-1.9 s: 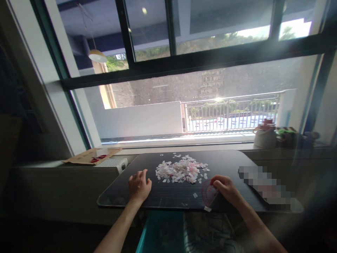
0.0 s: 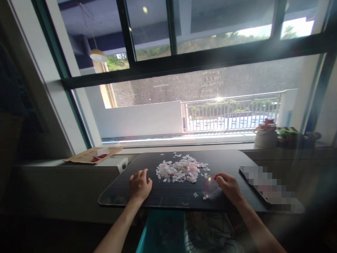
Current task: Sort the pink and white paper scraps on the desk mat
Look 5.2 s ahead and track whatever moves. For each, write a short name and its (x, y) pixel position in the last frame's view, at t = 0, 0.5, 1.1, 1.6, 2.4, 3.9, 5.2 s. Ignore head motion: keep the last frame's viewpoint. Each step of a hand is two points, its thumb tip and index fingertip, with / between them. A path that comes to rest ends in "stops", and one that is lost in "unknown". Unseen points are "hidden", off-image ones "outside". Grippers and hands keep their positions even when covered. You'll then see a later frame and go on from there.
pink transparent protractor: (211, 186) (209, 188) (210, 192) (209, 193) (200, 193) (203, 195) (196, 201)
left hand: (147, 178)/(147, 170) (147, 178)/(148, 170) (148, 178)/(148, 170) (148, 178)/(148, 171) (151, 181)/(154, 178) (161, 189)/(164, 189) (155, 183)/(156, 179)
right hand: (218, 177)/(214, 180) (216, 180)/(211, 183) (216, 182)/(212, 185) (215, 182)/(211, 185) (209, 198)/(208, 195) (212, 200)/(211, 198) (207, 200)/(205, 198)

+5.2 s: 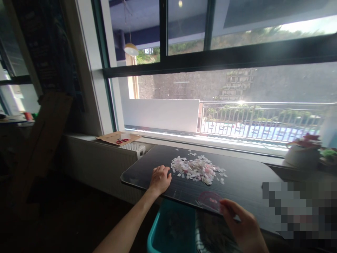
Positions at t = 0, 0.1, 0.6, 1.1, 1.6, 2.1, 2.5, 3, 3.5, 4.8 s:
pink transparent protractor: (210, 202) (217, 183) (218, 183) (220, 185) (225, 184) (227, 188) (228, 185) (227, 185) (228, 186) (225, 196)
right hand: (223, 204)/(221, 202) (226, 191)/(224, 188) (227, 185)/(223, 184) (230, 185)/(225, 184) (235, 184)/(230, 183) (236, 185)/(231, 185) (238, 185)/(233, 184) (238, 184)/(232, 183) (237, 185)/(231, 184) (233, 190)/(228, 190)

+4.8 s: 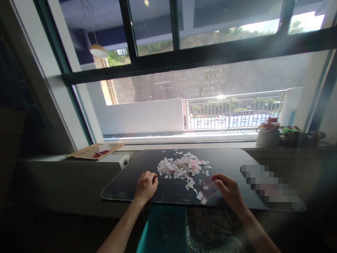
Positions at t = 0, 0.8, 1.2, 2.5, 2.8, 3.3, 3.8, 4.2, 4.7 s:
pink transparent protractor: (210, 188) (211, 193) (210, 183) (210, 182) (203, 187) (199, 193) (187, 199) (184, 200) (183, 200)
right hand: (216, 181)/(211, 182) (216, 183)/(212, 185) (218, 179)/(214, 179) (219, 179)/(215, 179) (211, 182)/(208, 183) (207, 191)/(206, 189) (198, 203)/(198, 200) (194, 206)/(194, 201) (191, 206)/(190, 203)

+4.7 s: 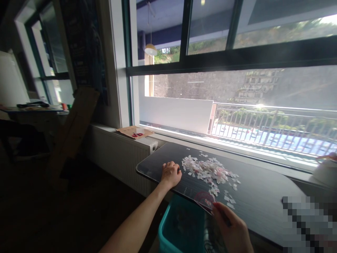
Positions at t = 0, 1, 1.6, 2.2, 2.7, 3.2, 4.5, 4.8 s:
pink transparent protractor: (205, 200) (244, 209) (245, 207) (244, 208) (243, 214) (236, 204) (216, 206) (221, 206)
right hand: (214, 210)/(212, 207) (258, 214)/(253, 211) (258, 213)/(253, 209) (258, 214)/(252, 210) (256, 216)/(251, 215) (247, 212)/(243, 208) (223, 218)/(220, 217) (227, 218)/(226, 216)

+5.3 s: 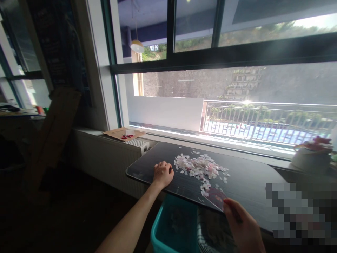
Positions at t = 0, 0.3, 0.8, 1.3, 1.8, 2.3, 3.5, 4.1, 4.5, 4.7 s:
pink transparent protractor: (216, 197) (221, 196) (223, 195) (220, 197) (229, 199) (227, 204) (222, 195) (225, 202) (229, 188) (228, 186)
right hand: (223, 207)/(222, 204) (230, 200)/(227, 197) (234, 201)/(231, 199) (233, 203)/(229, 201) (241, 203)/(238, 201) (239, 206)/(235, 206) (231, 197)/(227, 196) (236, 201)/(232, 201) (239, 192)/(235, 190) (237, 192)/(234, 189)

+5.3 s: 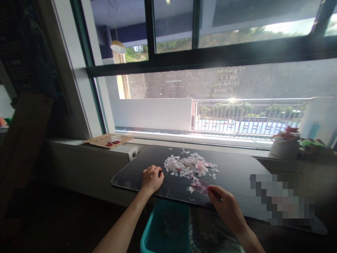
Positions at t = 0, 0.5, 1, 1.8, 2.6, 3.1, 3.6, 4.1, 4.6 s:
pink transparent protractor: (201, 186) (203, 187) (202, 185) (196, 190) (190, 192) (212, 189) (211, 192) (205, 195) (203, 199)
right hand: (211, 191)/(208, 190) (212, 189)/(209, 188) (211, 188)/(208, 187) (204, 193)/(201, 193) (199, 194)/(196, 195) (220, 194)/(219, 192) (220, 197)/(217, 196) (214, 201)/(211, 200) (212, 207)/(210, 205)

